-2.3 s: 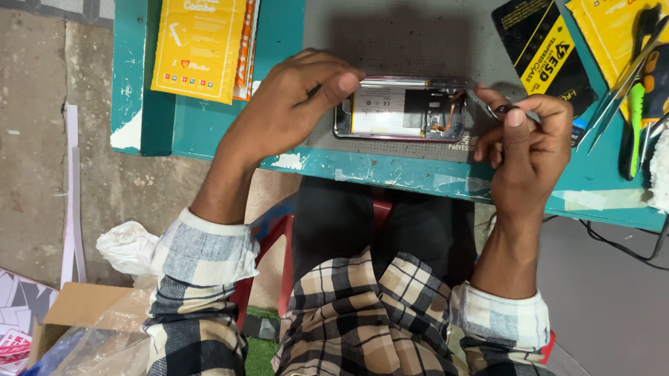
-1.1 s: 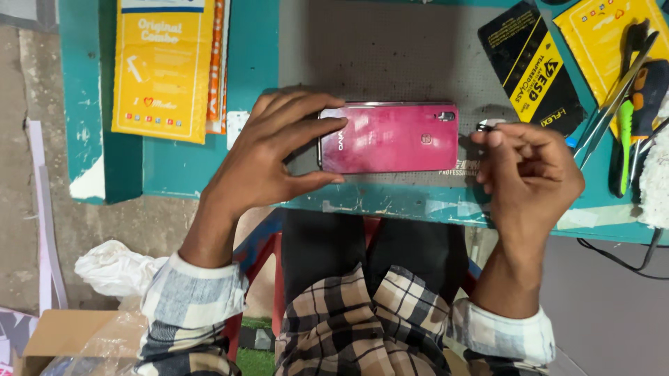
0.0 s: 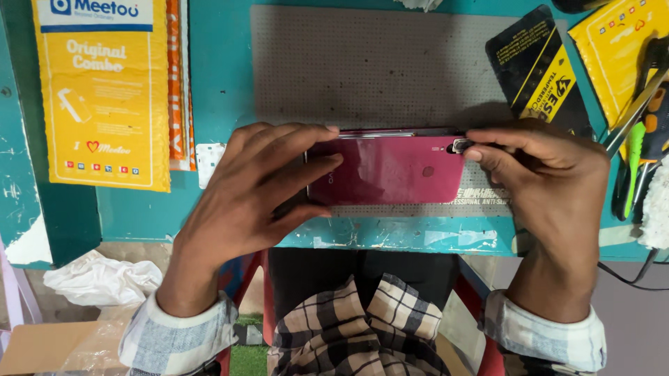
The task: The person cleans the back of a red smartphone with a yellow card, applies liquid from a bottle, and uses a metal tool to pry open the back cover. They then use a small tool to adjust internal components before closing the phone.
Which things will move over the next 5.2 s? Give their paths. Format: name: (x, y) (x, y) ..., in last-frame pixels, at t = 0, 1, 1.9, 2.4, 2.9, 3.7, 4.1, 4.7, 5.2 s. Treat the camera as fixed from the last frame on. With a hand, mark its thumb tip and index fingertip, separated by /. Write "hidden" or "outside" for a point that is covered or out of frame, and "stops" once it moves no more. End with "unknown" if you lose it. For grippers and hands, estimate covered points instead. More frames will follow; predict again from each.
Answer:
smartphone body with exposed battery: (385, 159) (371, 158) stops
red phone back cover: (385, 170) (403, 184) (381, 178) (383, 192) (413, 192) (409, 192) (405, 191) (397, 189) (397, 187)
left hand: (323, 223)/(332, 166) (425, 184)/(421, 160) (426, 194)/(429, 166) (425, 182)/(428, 149) (419, 178)/(423, 148) (437, 181)/(432, 157) (437, 178)/(431, 174) (427, 173)/(422, 172) (425, 175)/(421, 166)
right hand: (468, 150)/(478, 127) (480, 166)/(481, 151) (471, 161)/(473, 143) (477, 177)/(475, 165) (486, 187)/(484, 153) (476, 184)/(496, 133) (478, 172)/(493, 118) (471, 161)/(495, 115) (473, 159)/(499, 130)

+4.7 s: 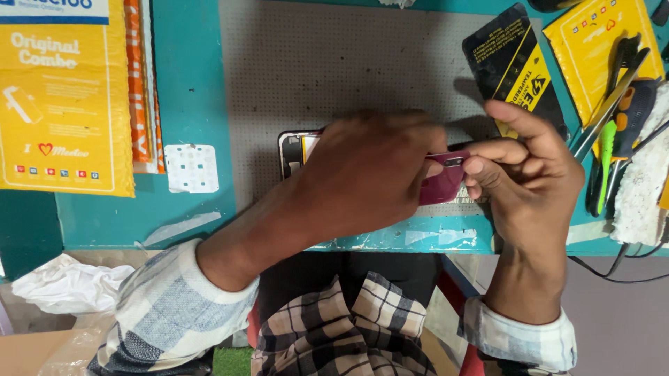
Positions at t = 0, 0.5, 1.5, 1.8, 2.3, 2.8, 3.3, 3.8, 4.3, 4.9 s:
smartphone body with exposed battery: (361, 165) (361, 165) (361, 165) (361, 165) (361, 165) (361, 165) (361, 165) (361, 165) (396, 149) (397, 152)
red phone back cover: (392, 186) (392, 184) (395, 181) (395, 182) (395, 179) (393, 175) (402, 172) (412, 174) (403, 155) (405, 153)
thin metal pry tool: hidden hidden hidden hidden hidden hidden (495, 131) (534, 162) (541, 163) (546, 168)
left hand: (424, 170)/(419, 169) (422, 172)/(418, 163) (422, 173)/(427, 158) (416, 178)/(423, 162) (416, 178)/(422, 161) (436, 168)/(426, 147) (395, 244)/(379, 142) (372, 216)/(381, 154) (368, 197)/(376, 124) (367, 196)/(364, 125)
right hand: (468, 157)/(494, 110) (470, 156)/(497, 125) (476, 152)/(535, 128) (477, 153)/(538, 141) (480, 151)/(539, 139) (480, 142)/(538, 137) (507, 116)/(554, 120) (563, 153)/(598, 158) (485, 177)/(525, 161) (456, 167)/(528, 128)

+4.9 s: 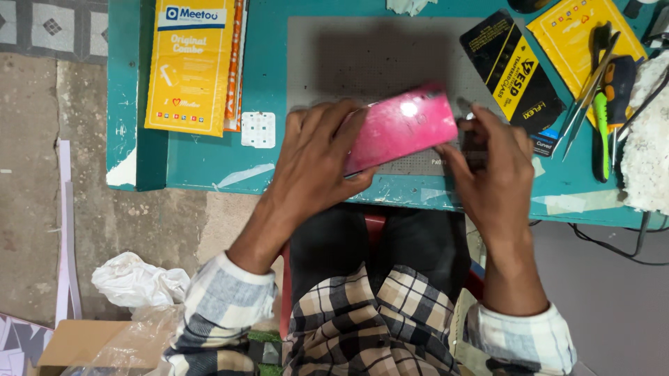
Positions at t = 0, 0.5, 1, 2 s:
smartphone body with exposed battery: (389, 134) (374, 123) (378, 125) (381, 130)
red phone back cover: (393, 132) (378, 119) (381, 118) (384, 127)
left hand: (370, 171)/(362, 109) (395, 162)/(352, 124) (352, 132)/(358, 116) (333, 165)/(330, 95)
right hand: (437, 150)/(473, 107) (391, 190)/(427, 136) (370, 183)/(433, 118) (434, 165)/(455, 63)

